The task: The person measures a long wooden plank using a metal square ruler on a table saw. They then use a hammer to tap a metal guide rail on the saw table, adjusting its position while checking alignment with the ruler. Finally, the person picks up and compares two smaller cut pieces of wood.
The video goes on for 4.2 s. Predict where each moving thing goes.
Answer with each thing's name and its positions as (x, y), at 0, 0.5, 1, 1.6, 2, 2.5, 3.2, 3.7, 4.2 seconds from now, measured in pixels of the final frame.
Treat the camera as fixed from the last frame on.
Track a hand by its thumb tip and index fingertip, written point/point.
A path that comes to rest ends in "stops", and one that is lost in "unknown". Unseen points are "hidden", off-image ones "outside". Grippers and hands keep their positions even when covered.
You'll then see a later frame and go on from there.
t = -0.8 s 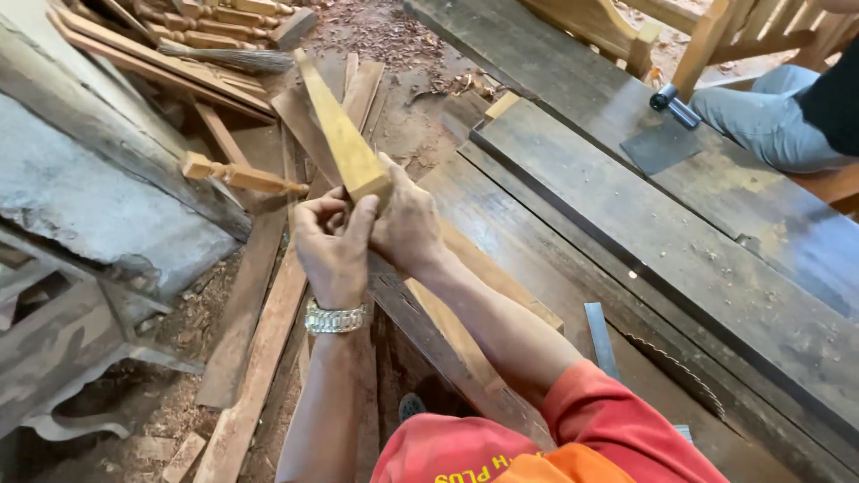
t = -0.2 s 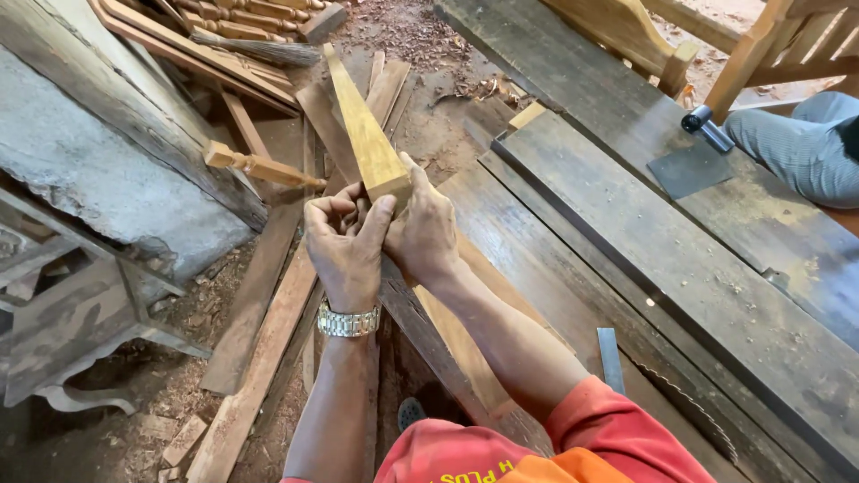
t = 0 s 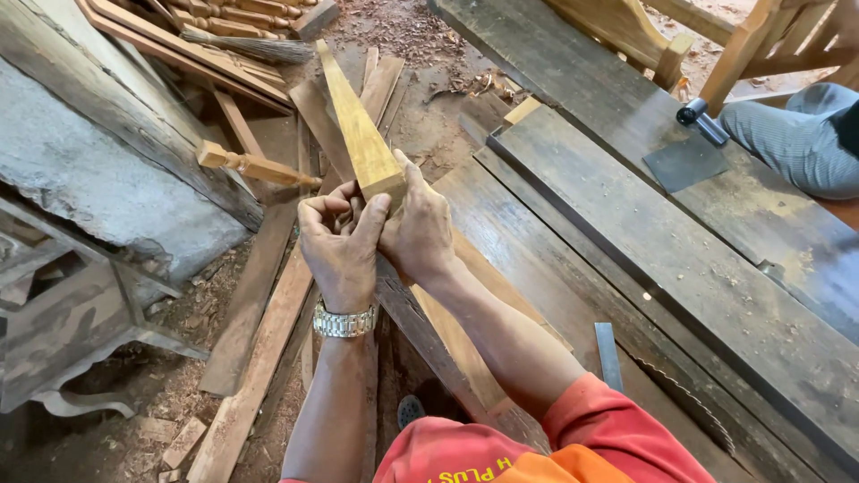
long yellowish wooden plank: (358, 123) (366, 125) (365, 128) (356, 137) (371, 163) (375, 166) (315, 173) (274, 179) (326, 192)
left hand: (382, 197)/(345, 203) (380, 201)/(347, 208) (377, 205)/(348, 212) (378, 206)/(349, 213) (372, 252)/(390, 238) (342, 220)/(362, 200) (227, 255)/(243, 230) (166, 267)/(182, 245) (245, 270)/(260, 249)
right hand: (371, 197)/(401, 148) (368, 199)/(397, 147) (361, 205)/(393, 152) (367, 203)/(399, 157) (401, 190)/(452, 159) (451, 220)/(444, 214) (342, 258)/(387, 217) (295, 267)/(344, 216) (357, 283)/(395, 234)

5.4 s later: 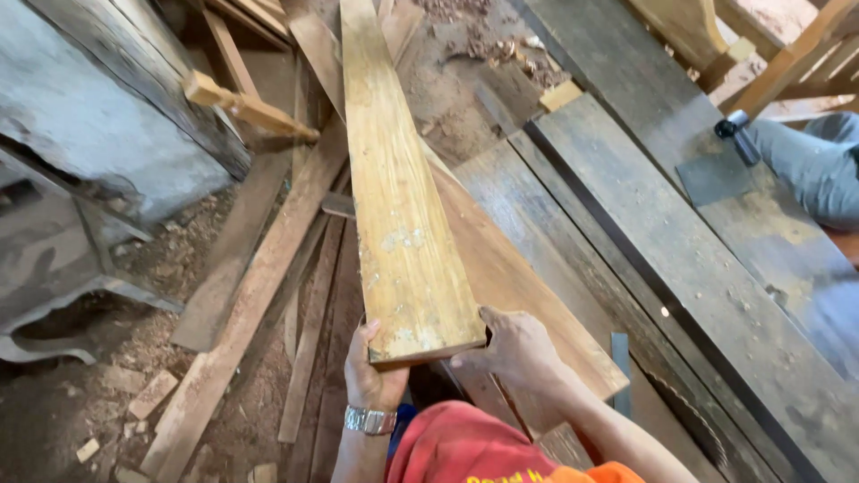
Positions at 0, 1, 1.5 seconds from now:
long yellowish wooden plank: (392, 174) (400, 194) (394, 195)
left hand: (373, 325)/(387, 304) (409, 332)/(415, 316) (450, 307)/(452, 274)
right hand: (458, 365)/(480, 324) (478, 370)/(480, 294) (479, 370)/(475, 297)

